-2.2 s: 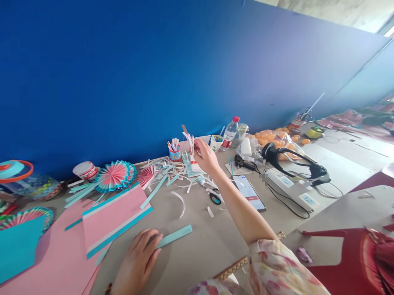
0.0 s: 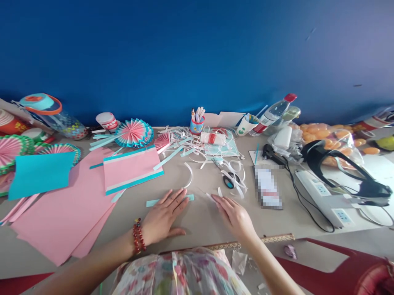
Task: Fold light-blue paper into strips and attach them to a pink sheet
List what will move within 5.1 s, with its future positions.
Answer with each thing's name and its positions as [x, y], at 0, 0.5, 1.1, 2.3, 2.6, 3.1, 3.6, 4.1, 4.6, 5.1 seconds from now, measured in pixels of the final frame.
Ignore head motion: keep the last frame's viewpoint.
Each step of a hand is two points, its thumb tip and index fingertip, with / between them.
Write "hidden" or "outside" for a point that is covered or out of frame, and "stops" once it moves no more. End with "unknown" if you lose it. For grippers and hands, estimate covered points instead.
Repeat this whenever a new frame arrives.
slim craft knife: [213, 199] [194, 204] [207, 200] [206, 206] [205, 205] [206, 207] [202, 207] [201, 207] [198, 208] [196, 209]
left hand: [187, 233]/[190, 199] [188, 234]/[190, 201] [178, 202]/[187, 198] [192, 230]/[194, 198] [192, 232]/[194, 198] [192, 232]/[194, 199] [192, 232]/[193, 197] [186, 233]/[187, 197] [186, 234]/[187, 196] unknown
right hand: [219, 205]/[210, 197] [204, 212]/[194, 199] [214, 207]/[208, 200] [213, 209]/[206, 203] [214, 208]/[206, 203] [214, 211]/[205, 205] [211, 211]/[203, 205] [209, 211]/[201, 205] [206, 212]/[198, 205] [202, 213]/[195, 206]

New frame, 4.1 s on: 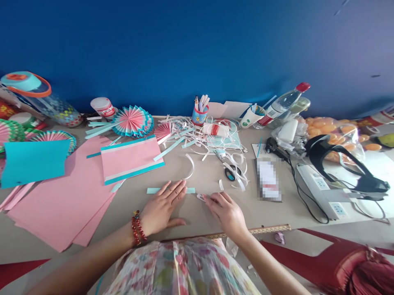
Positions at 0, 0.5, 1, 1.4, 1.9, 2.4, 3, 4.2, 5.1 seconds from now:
slim craft knife: [202, 198] [199, 199] [197, 200] [193, 198] [193, 199] [187, 198] [186, 198] [179, 198] [177, 199]
right hand: [210, 202]/[202, 196] [207, 203]/[199, 197] [203, 204]/[196, 197] [201, 203]/[194, 196] [198, 203]/[192, 196] [195, 204]/[188, 197] [193, 203]/[187, 198] [186, 204]/[180, 197] [183, 202]/[177, 196]

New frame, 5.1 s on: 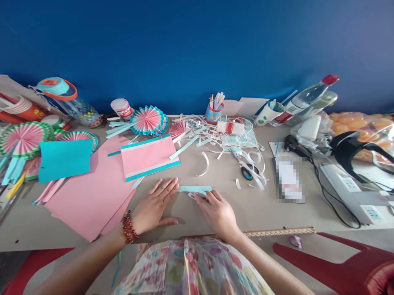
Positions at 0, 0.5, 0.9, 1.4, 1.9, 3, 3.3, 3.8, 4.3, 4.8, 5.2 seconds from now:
folded light-blue paper strip: [187, 188] [186, 188] [185, 188] [185, 189] [185, 188] [188, 181] stops
slim craft knife: [194, 197] [191, 198] [187, 195] [185, 196] [182, 194] [182, 191] [181, 193] [180, 194] [179, 196] stops
thin pale paper offcut: hidden [188, 196] [188, 204] [190, 196] [186, 198] [176, 185] [192, 171] stops
right hand: [201, 200]/[194, 194] [196, 201]/[190, 197] [193, 199]/[189, 196] [191, 199]/[187, 195] [188, 200]/[185, 198] [188, 192]/[182, 192] [187, 193]/[182, 193] [187, 195]/[181, 194] [185, 197]/[180, 196] stops

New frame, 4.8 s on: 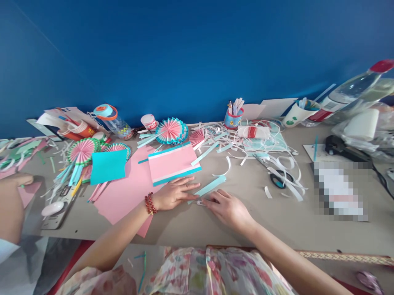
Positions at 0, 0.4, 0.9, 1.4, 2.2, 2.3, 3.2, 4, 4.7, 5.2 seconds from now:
folded light-blue paper strip: [208, 188] [208, 187] [207, 189] [210, 197] [215, 194] [215, 194] [218, 191] [213, 177] [216, 184] [216, 185]
slim craft knife: [203, 203] [203, 205] [225, 192] [247, 164] stops
left hand: [187, 199]/[200, 197] [186, 198]/[200, 198] [187, 198]/[199, 198] [197, 200]/[201, 200] [206, 194]/[209, 191] [206, 193]/[209, 192] [211, 186]/[214, 173] [212, 179]/[212, 173] [216, 183]/[216, 180] [219, 188]/[219, 187]
right hand: [209, 204]/[204, 202] [209, 205]/[204, 203] [234, 196]/[224, 188] [220, 199]/[213, 184] [227, 191]/[216, 193] [229, 190]/[216, 191] [221, 194]/[218, 189] [224, 187]/[220, 183] [225, 188]/[227, 193] [224, 193]/[226, 196]

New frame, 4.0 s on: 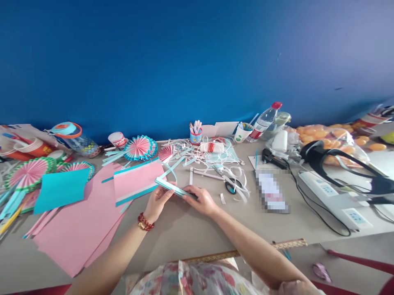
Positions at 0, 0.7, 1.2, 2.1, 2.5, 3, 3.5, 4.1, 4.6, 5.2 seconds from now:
folded light-blue paper strip: [175, 189] [177, 195] [176, 196] [178, 200] [183, 197] [187, 194] [187, 193] [187, 191] [186, 192] [185, 188]
left hand: [174, 191]/[175, 186] [177, 195]/[179, 192] [178, 199]/[180, 198] [181, 204]/[181, 203] [181, 206]/[180, 211] [180, 201]/[181, 210] [180, 200]/[179, 209] [178, 197]/[177, 206] [176, 194]/[178, 201] [175, 194]/[177, 196]
right hand: [184, 198]/[182, 195] [184, 199]/[188, 204] [183, 203]/[185, 206] [178, 196]/[183, 193] [180, 200]/[180, 195] [183, 195]/[183, 198] [185, 193]/[184, 195] [182, 198]/[180, 196] [181, 198]/[181, 199] [181, 196]/[184, 198]

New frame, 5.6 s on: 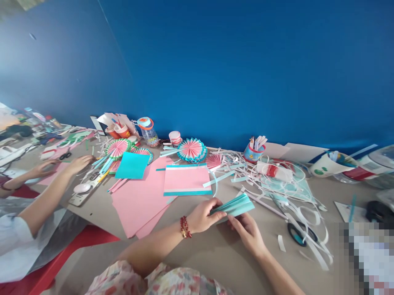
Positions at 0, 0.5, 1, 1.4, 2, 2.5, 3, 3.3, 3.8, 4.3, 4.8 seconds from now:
folded light-blue paper strip: [233, 206] [232, 207] [232, 208] [235, 213] [227, 222] [220, 227] [233, 214] [238, 214] [244, 209] [246, 212] [239, 210]
left hand: [226, 215]/[223, 212] [228, 216]/[223, 213] [227, 213]/[225, 222] [230, 219]/[225, 229] [231, 221]/[226, 230] [232, 220]/[228, 229] [229, 219]/[222, 224] [230, 220]/[224, 226] [226, 214]/[223, 221] [225, 210]/[223, 220] [224, 209]/[221, 212]
right hand: [230, 216]/[229, 220] [229, 217]/[227, 219] [229, 217]/[229, 223] [233, 218]/[231, 217] [238, 212]/[238, 218] [233, 214]/[233, 220] [247, 206]/[248, 211] [238, 209]/[236, 215] [240, 208]/[240, 219] [239, 209]/[239, 220] [254, 203]/[248, 219]

